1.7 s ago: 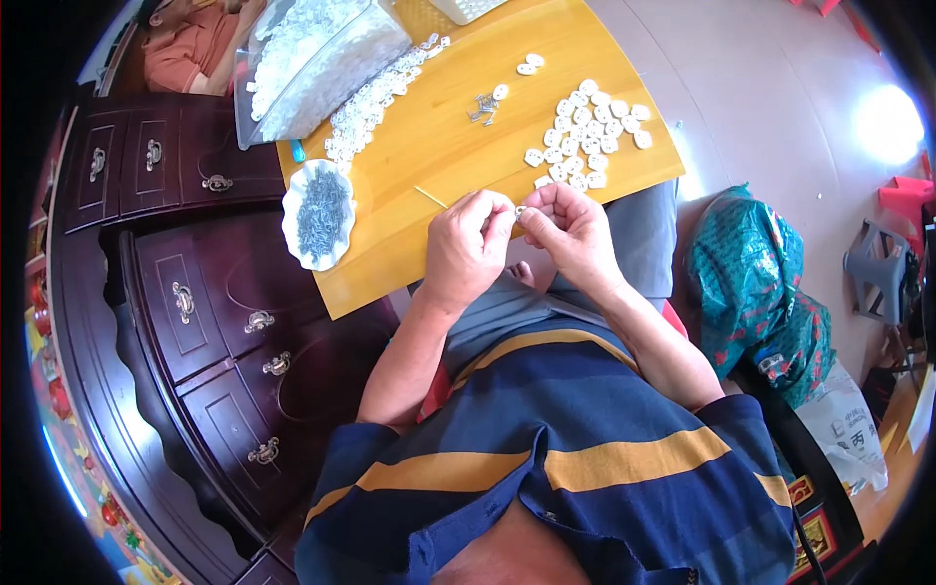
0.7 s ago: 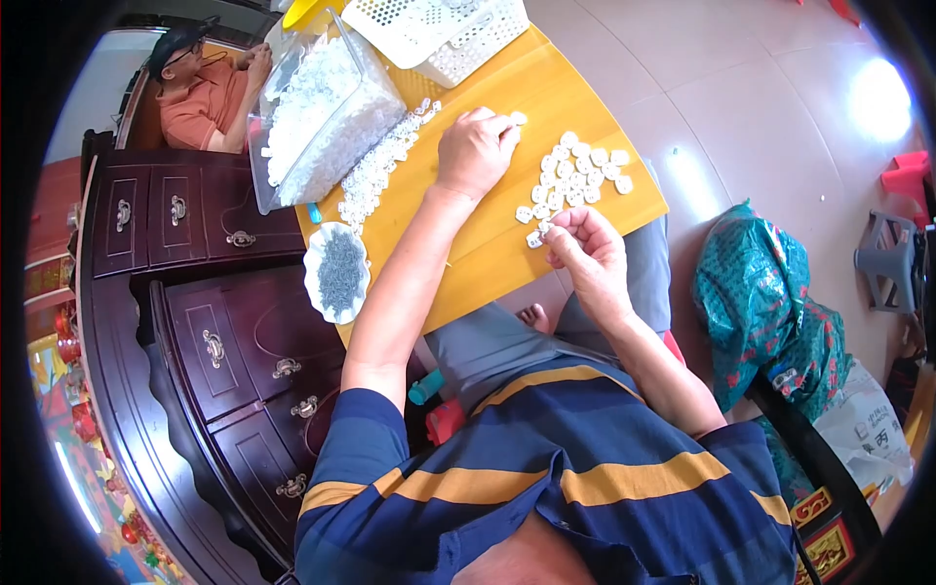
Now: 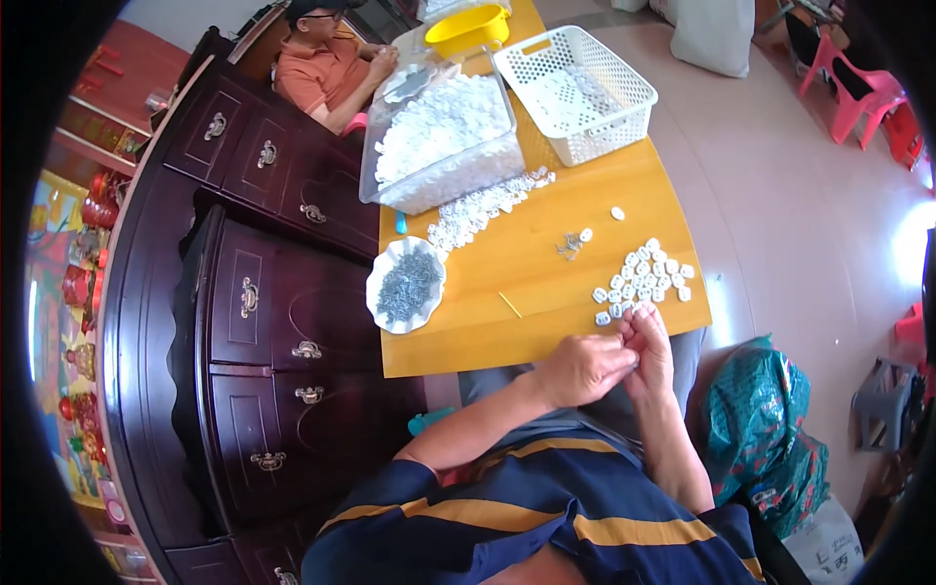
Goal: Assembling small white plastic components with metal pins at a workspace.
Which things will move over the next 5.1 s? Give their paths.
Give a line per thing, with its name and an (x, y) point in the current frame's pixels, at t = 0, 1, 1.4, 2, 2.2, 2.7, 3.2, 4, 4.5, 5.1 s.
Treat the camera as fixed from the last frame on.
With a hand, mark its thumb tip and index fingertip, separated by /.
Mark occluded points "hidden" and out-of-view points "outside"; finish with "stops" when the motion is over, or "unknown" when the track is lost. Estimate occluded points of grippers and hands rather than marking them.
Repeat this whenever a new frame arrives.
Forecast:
small white plastic insert with pin: (641, 309) (582, 331) (581, 330) (573, 334) hidden hidden hidden hidden hidden hidden
left hand: (627, 368)/(633, 358) (564, 330)/(569, 318) (561, 331)/(571, 318) (567, 341)/(577, 314) (575, 345)/(578, 312) (568, 346)/(578, 319) (562, 339)/(570, 326) (560, 338)/(570, 326) (564, 346)/(574, 330) (569, 349)/(572, 327)
right hand: (640, 309)/(642, 308) (588, 332)/(590, 329) (586, 330)/(588, 329) (576, 334)/(572, 335) (580, 332)/(573, 335) (579, 333)/(574, 336) (572, 337)/(567, 334) (570, 340)/(571, 335) (570, 338)/(567, 338) (577, 332)/(568, 341)

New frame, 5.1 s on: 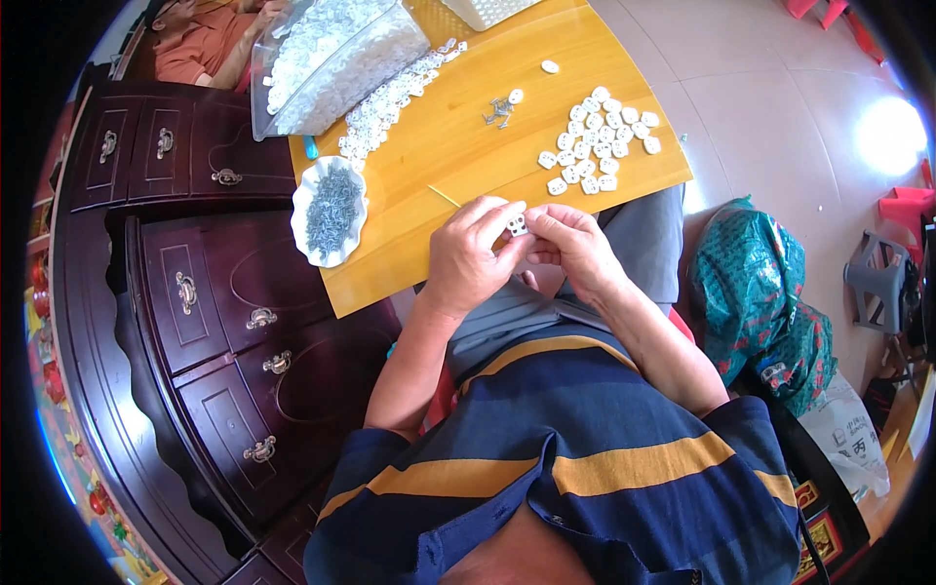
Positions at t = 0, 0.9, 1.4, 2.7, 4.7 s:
white rounded plastic housing: (518, 225) (525, 220) (526, 220) (531, 201) (603, 170)
left hand: (525, 233)/(522, 206) (528, 228)/(528, 206) (532, 227)/(530, 205) (537, 214)/(537, 197) (495, 131)/(495, 128)
right hand: (531, 212)/(523, 224) (535, 212)/(525, 221) (538, 213)/(528, 223) (549, 204)/(536, 214) (641, 157)/(643, 169)

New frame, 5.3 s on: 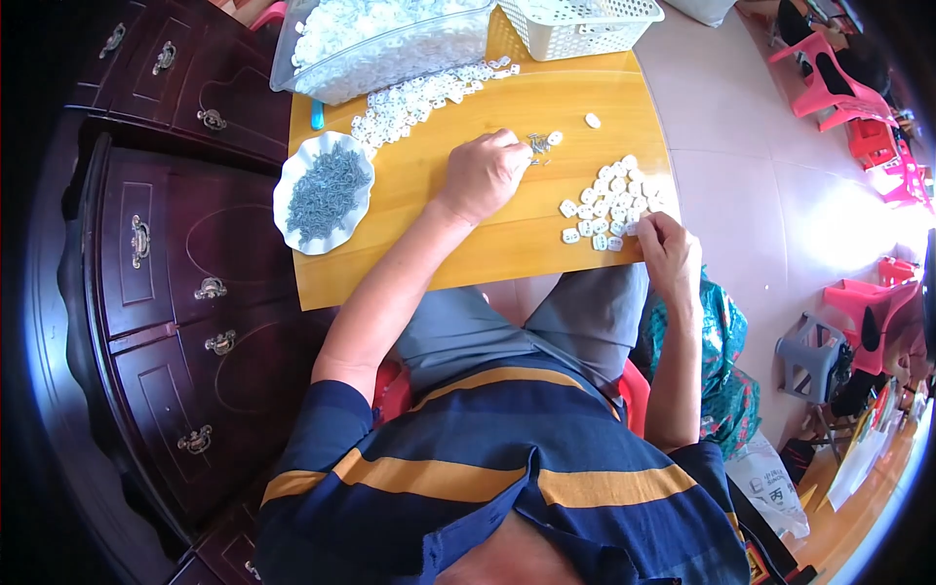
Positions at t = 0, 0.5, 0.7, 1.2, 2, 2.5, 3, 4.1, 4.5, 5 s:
small white plastic insert: hidden hidden hidden hidden hidden (475, 159) (544, 245) (566, 248) (562, 244) (550, 242)
left hand: (525, 159)/(522, 160) (498, 147)/(496, 143) (460, 126)/(459, 110) (460, 121)/(459, 104) (473, 151)/(467, 147) (474, 163)/(466, 162) (538, 246)/(530, 240) (553, 163)/(549, 158) (550, 204)/(547, 203) (534, 236)/(538, 227)
right hand: (645, 222)/(645, 228) (655, 214)/(656, 217) (651, 206)/(653, 206) (675, 209)/(673, 193) (688, 214)/(688, 189) (578, 238)/(569, 227) (555, 240)/(540, 244) (569, 251)/(566, 243) (567, 246)/(563, 235) (553, 246)/(550, 239)

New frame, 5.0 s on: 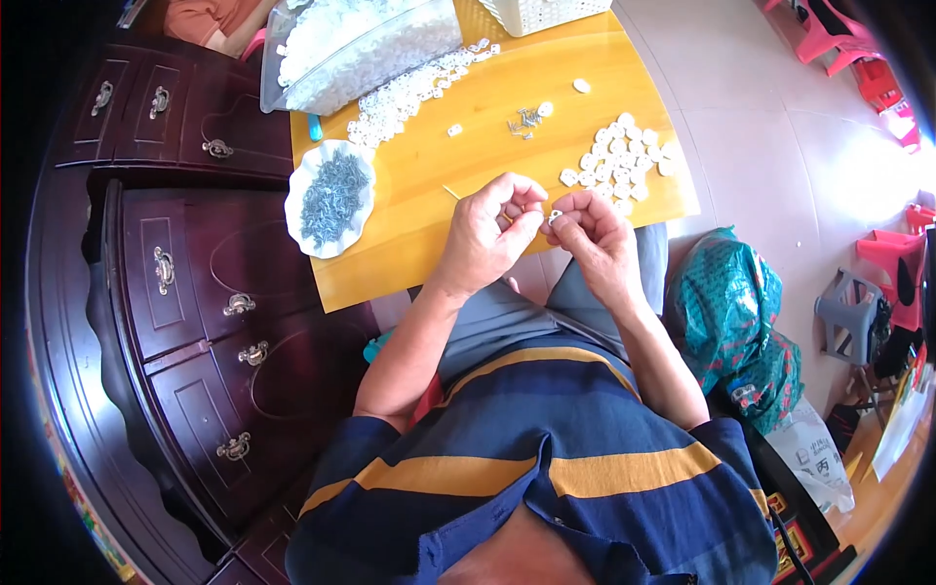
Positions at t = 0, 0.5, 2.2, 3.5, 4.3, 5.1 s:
white rounded plastic housing: (581, 85) (581, 85) (585, 90) hidden (497, 212) (520, 224)
small white plastic insert: (554, 216) (551, 220) (630, 197) (582, 197) (532, 219) (528, 224)
small metal pin: (546, 216) (543, 220) (625, 195) hidden (527, 218) hidden
left hand: (536, 213)/(539, 203) (538, 216)/(538, 201) (575, 95)/(579, 88) (583, 270)/(589, 254) (499, 216)/(499, 195) (514, 229)/(524, 207)
right hand: (558, 221)/(554, 213) (554, 226)/(552, 219) (635, 200)/(633, 190) (588, 199)/(590, 190) (539, 222)/(536, 211) (532, 226)/(529, 220)

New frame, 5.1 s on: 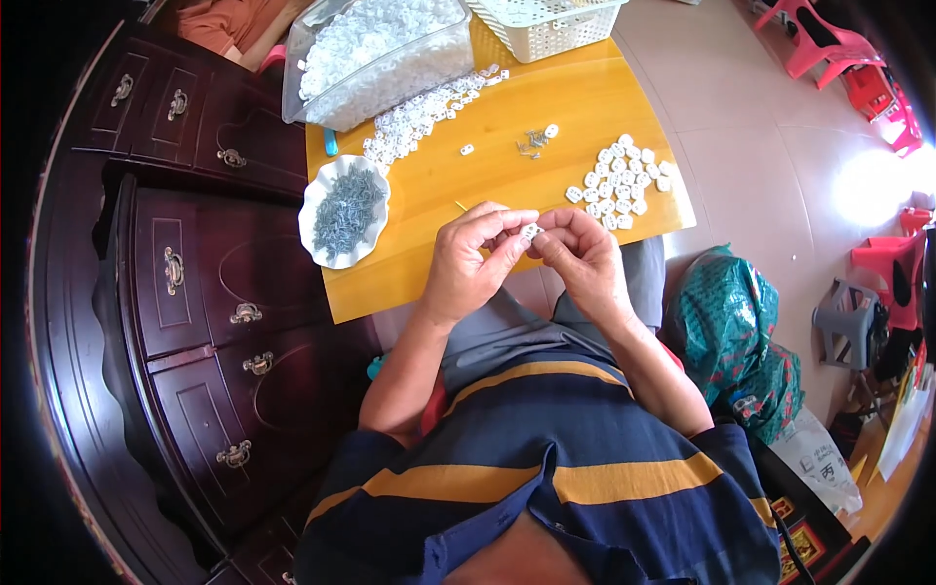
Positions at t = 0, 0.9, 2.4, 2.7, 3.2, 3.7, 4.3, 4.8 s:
white rounded plastic housing: (529, 231) (530, 244) (539, 243) (545, 246) (647, 201) (647, 191) hidden hidden
left hand: (523, 238)/(532, 217) (539, 253)/(536, 224) (548, 249)/(548, 227) (557, 251)/(557, 229) (517, 165)/(516, 158) (518, 164)/(512, 166) (461, 221)/(457, 223) (451, 240)/(452, 237)
right hand: (539, 236)/(536, 231) (548, 228)/(534, 239) (553, 234)/(541, 245) (560, 236)/(547, 247) (658, 193)/(653, 202) (654, 189)/(661, 200) (549, 137)/(551, 134) (474, 158)/(479, 152)

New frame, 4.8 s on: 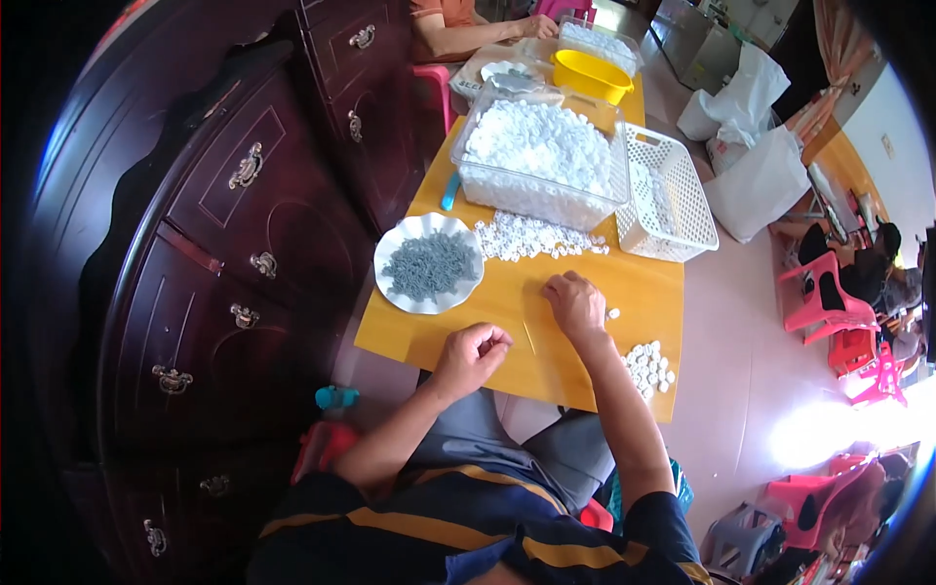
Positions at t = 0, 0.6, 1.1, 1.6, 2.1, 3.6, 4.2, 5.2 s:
white rounded plastic housing: (614, 313) (614, 313) (614, 313) (614, 313) (614, 313) hidden (632, 302) (577, 374)
small white plastic insert: hidden hidden (554, 375) (562, 374) (561, 380) (622, 394) (624, 392) (596, 388)
small metal pin: hidden hidden hidden (550, 358) (554, 375) hidden hidden (591, 382)
left hand: (503, 346)/(504, 344) (504, 342)/(508, 340) (537, 360)/(542, 352) (546, 357)/(552, 350) (549, 373)/(555, 363) (619, 309)/(620, 305) (622, 314)/(624, 310) (576, 382)/(583, 371)
right hand: (546, 293)/(552, 291) (551, 299)/(558, 298) (554, 374)/(552, 369) (564, 373)/(563, 364) (561, 380)/(566, 377) (619, 393)/(624, 393) (622, 390)/(626, 389) (599, 387)/(602, 386)

